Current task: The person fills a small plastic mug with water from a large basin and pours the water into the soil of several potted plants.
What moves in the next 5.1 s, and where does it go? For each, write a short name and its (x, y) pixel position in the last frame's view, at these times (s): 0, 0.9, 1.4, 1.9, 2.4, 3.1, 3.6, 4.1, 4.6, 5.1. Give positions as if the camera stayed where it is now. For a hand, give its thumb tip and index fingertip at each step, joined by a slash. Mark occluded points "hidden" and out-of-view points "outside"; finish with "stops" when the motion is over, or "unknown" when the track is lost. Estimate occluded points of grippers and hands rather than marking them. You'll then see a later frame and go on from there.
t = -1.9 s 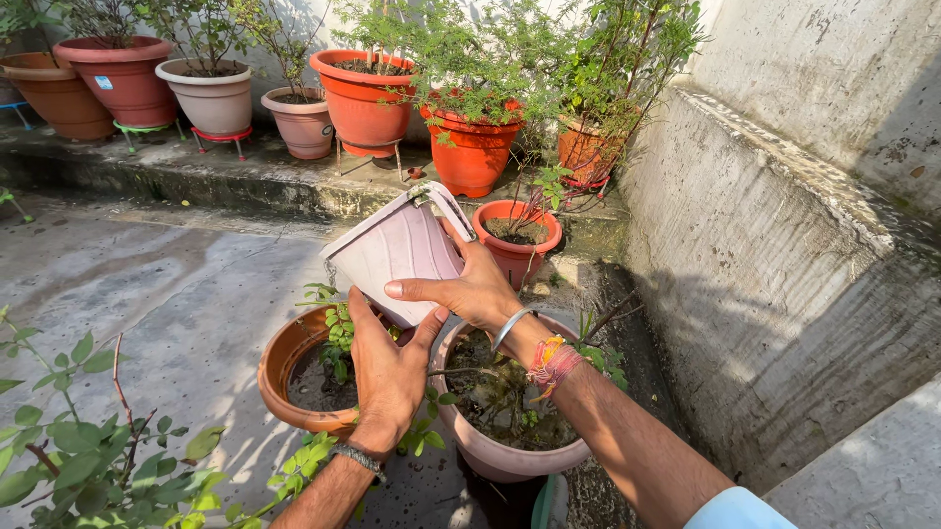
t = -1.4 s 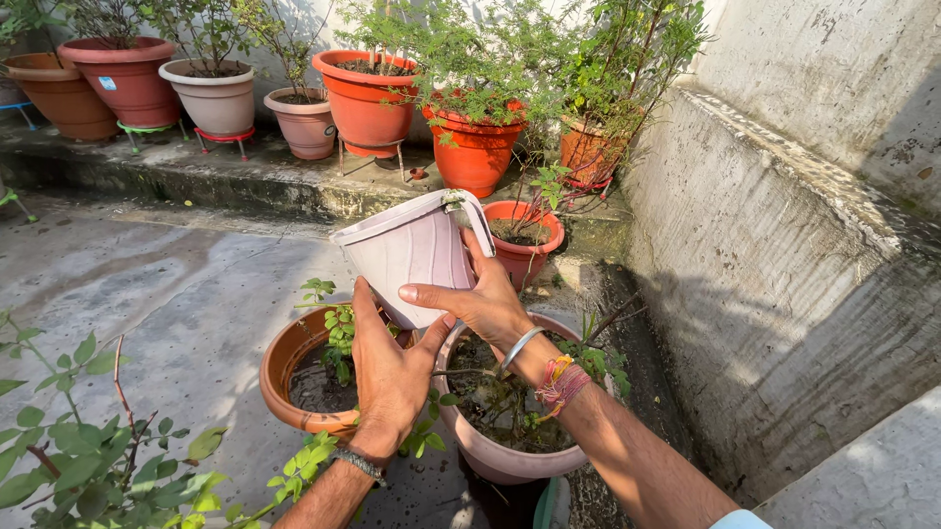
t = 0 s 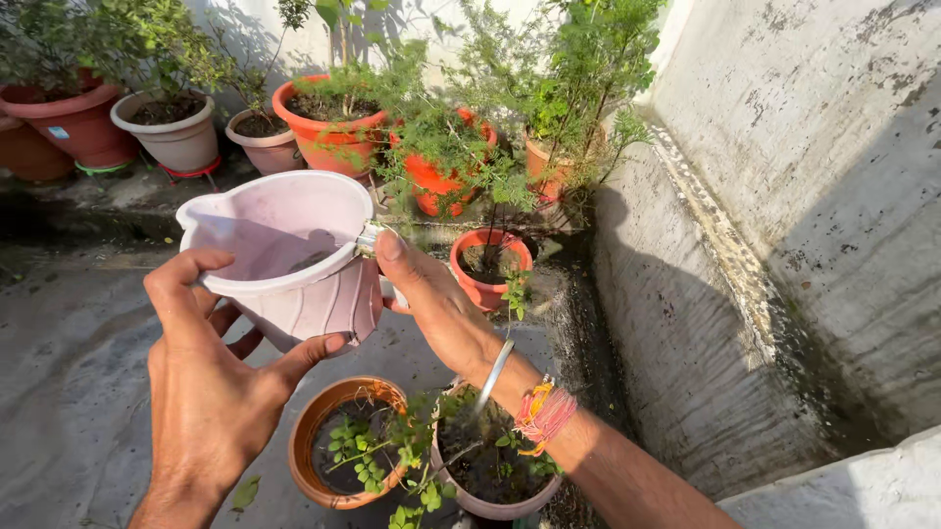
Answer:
pale pink plastic mug: (290, 260) hidden hidden hidden hidden hidden hidden outside outside outside

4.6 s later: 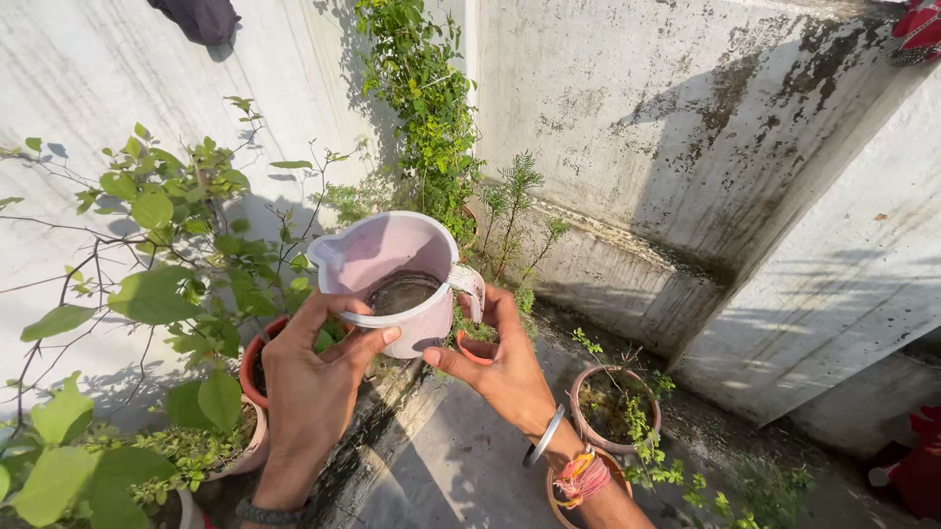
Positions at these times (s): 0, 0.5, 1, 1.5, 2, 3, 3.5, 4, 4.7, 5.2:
pale pink plastic mug: (393, 281) (516, 187) (559, 230) (549, 327) (562, 351) (509, 345) stops
left hand: (390, 331)/(368, 313) (509, 216)/(499, 200) (515, 234)/(513, 219) (495, 371)/(495, 368) (501, 364)/(500, 356) (500, 374)/(491, 349) (499, 369)/(494, 343) (496, 360)/(498, 343) (495, 358)/(488, 335) (504, 370)/(495, 345)
right hand: (429, 354)/(466, 291) (491, 237)/(536, 203) (523, 252)/(557, 238) (517, 338)/(547, 329) (535, 362)/(559, 358) (495, 364)/(519, 353) (499, 364)/(523, 350) stops

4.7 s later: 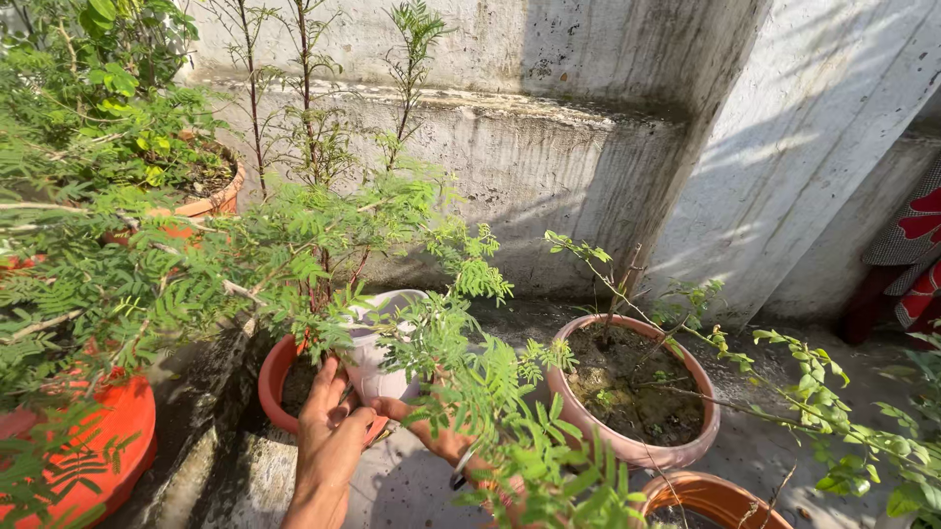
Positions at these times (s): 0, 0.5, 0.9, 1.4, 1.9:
pale pink plastic mug: (388, 347) (393, 357) (395, 350) (370, 334) (361, 333)
left hand: (367, 406)/(327, 362) (402, 425)/(354, 376) (415, 420)/(358, 374) (384, 394)/(337, 370) (363, 384)/(362, 367)
right hand: (374, 411)/(424, 365) (385, 408)/(435, 345) (394, 399)/(444, 318) (368, 387)/(411, 305) (355, 383)/(397, 303)

